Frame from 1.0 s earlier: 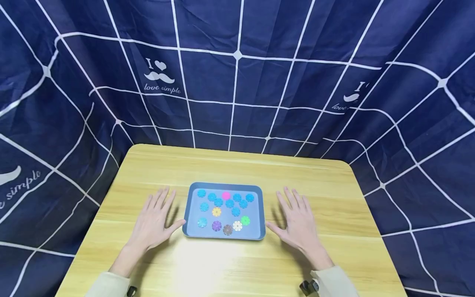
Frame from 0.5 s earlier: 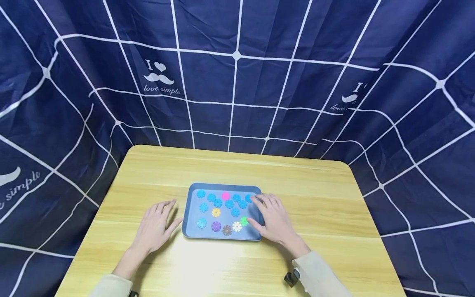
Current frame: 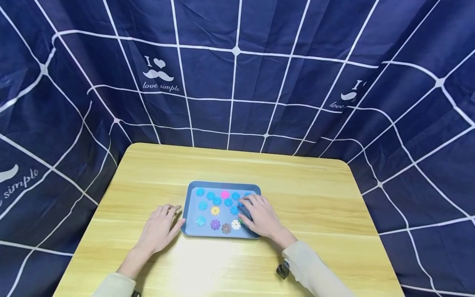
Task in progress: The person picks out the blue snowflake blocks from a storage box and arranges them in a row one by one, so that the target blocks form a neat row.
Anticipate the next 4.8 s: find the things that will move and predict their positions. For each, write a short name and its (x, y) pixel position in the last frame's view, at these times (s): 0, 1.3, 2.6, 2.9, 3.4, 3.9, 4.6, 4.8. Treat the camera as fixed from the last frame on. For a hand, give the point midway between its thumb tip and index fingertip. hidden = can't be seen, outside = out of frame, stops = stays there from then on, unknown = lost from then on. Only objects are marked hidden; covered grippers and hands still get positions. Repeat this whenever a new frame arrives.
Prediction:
blue snowflake block: (235, 210) (233, 210) (235, 212) (236, 212) (242, 208) (256, 199) (269, 193) (270, 193)
right hand: (244, 209) (238, 209) (241, 210) (243, 210) (250, 207) (265, 197) (279, 192) (281, 192)

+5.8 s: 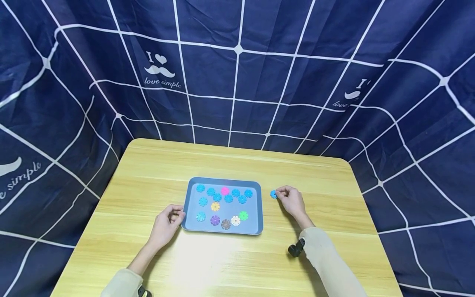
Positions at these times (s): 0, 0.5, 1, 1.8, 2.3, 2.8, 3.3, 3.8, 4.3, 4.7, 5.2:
right hand: (284, 193) (284, 193) (284, 191) (268, 190) (254, 194) (247, 198) stops

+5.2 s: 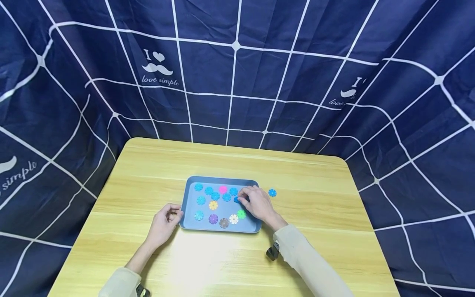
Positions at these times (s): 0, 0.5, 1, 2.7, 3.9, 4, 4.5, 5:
blue snowflake block: (237, 200) (241, 198) (251, 195) (282, 193) stops
right hand: (245, 199) (249, 199) (261, 196) (293, 193) stops

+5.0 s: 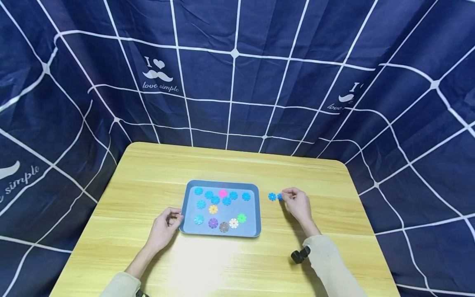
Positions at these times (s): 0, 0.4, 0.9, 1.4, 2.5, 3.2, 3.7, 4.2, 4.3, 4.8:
blue snowflake block: (246, 196) (246, 196) (246, 196) (246, 196) (244, 199) (242, 201) (241, 202) (246, 202) (248, 201) (260, 199)
right hand: (290, 194) (276, 191) (259, 193) (252, 195) (249, 200) (247, 200) (249, 201) (255, 200) (257, 200) (270, 198)

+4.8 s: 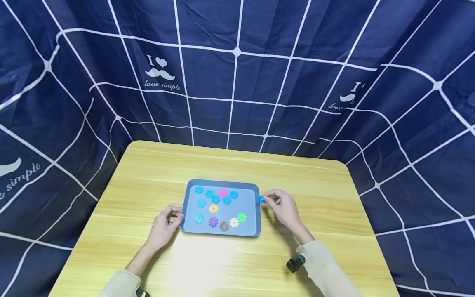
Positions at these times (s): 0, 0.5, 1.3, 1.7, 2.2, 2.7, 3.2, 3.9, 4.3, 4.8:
blue snowflake block: (261, 199) (274, 197) (289, 197) stops
right hand: (271, 198) (286, 197) (301, 196) (303, 197) (302, 197) (302, 198) (302, 197) (285, 194) (269, 192) (252, 193)

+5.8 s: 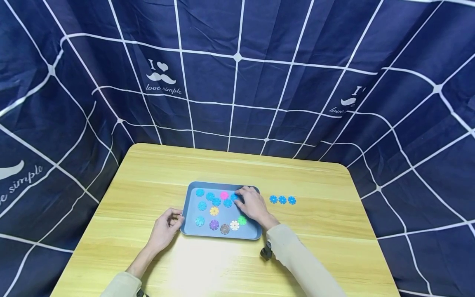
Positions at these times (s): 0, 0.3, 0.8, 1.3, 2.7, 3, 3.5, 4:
blue snowflake block: (234, 197) (234, 197) (233, 197) (234, 199) (238, 202) (241, 201) (251, 202) (262, 203)
right hand: (241, 198) (241, 197) (241, 198) (240, 200) (246, 202) (251, 202) (261, 203) (273, 204)

